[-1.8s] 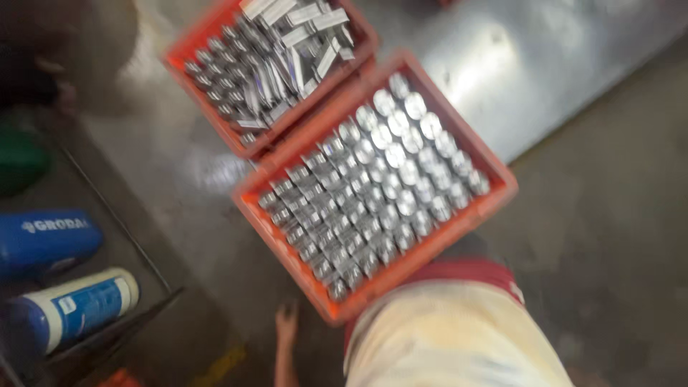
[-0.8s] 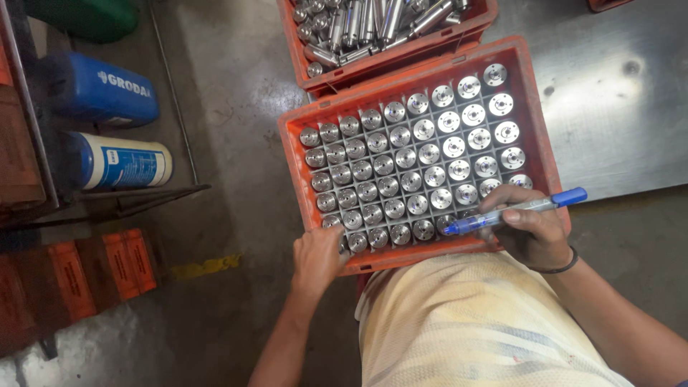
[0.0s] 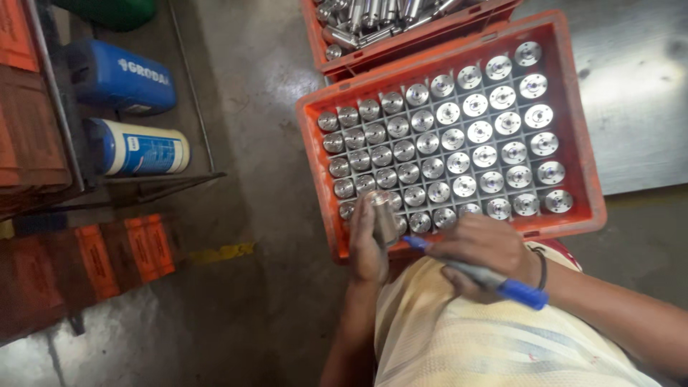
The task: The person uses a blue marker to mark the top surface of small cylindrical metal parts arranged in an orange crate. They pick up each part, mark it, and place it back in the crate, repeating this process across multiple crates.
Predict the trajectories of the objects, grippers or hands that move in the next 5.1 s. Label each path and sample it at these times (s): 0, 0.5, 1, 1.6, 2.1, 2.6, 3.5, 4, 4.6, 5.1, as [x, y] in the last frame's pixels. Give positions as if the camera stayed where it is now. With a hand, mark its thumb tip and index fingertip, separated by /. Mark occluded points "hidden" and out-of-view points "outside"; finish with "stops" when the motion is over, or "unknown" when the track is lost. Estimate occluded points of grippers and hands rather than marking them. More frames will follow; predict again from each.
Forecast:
blue marker: [476, 273] [459, 280] [483, 247] [455, 269] [440, 278] [464, 250] [450, 256] [459, 247] [473, 233] [449, 251]
steel cylindrical part: [383, 218] [377, 222] [352, 239] hidden hidden hidden hidden hidden [351, 231] [351, 231]
steel cylindrical part: [348, 211] [348, 211] [348, 211] [344, 223] [372, 216] [344, 212] hidden hidden [347, 209] [347, 209]
steel cylindrical part: [364, 184] [364, 184] [364, 184] [364, 184] [364, 184] [364, 184] [364, 184] [364, 184] [348, 185] [378, 196]
left hand: [362, 210]/[372, 194] [373, 212]/[374, 199] [356, 249]/[346, 235] [323, 214]/[341, 195] [370, 204]/[368, 190] [354, 226]/[339, 208] [356, 190]/[374, 181] [371, 213]/[357, 197] [357, 197]/[341, 174] [360, 182]/[371, 169]
right hand: [449, 258]/[437, 242] [429, 269]/[418, 254] [451, 240]/[444, 225] [429, 255]/[421, 241] [417, 262]/[411, 253] [434, 240]/[426, 227] [414, 257]/[410, 246] [428, 238]/[421, 226] [441, 228]/[434, 214] [416, 249]/[411, 238]

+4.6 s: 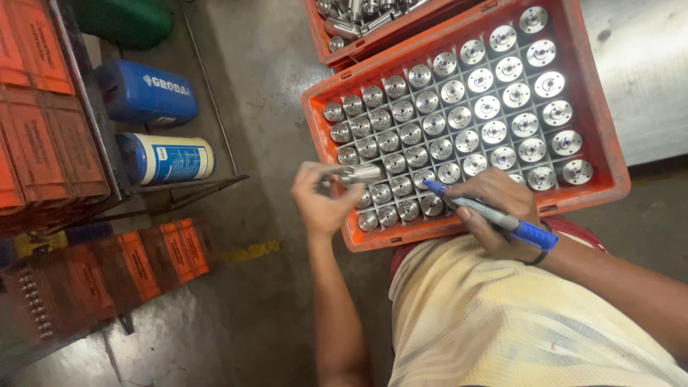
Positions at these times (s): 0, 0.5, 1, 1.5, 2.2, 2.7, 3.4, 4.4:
blue marker: [490, 214] [467, 233] [471, 228] [474, 216] [450, 243] [466, 224] [470, 217] [457, 239]
steel cylindrical part: [359, 174] [392, 184] [365, 177] [374, 172] [374, 172] [374, 172] [374, 172] hidden
steel cylindrical part: [355, 178] [355, 178] [353, 177] [351, 176] [384, 190] [350, 180] stops
steel cylindrical part: [387, 215] [387, 215] [387, 215] [387, 215] [387, 215] [387, 215] [386, 213] [382, 197]
left hand: [371, 186]/[354, 165] [374, 172]/[385, 158] [377, 173]/[362, 165] [359, 185]/[339, 170] [379, 173]/[381, 161] [357, 189]/[344, 173] [398, 220]/[382, 199] [373, 185]/[377, 170]
right hand: [456, 211]/[448, 197] [433, 234]/[426, 223] [439, 222]/[431, 209] [448, 211]/[439, 197] [426, 231]/[421, 220] [438, 219]/[431, 204] [443, 212]/[434, 199] [425, 243]/[418, 231]

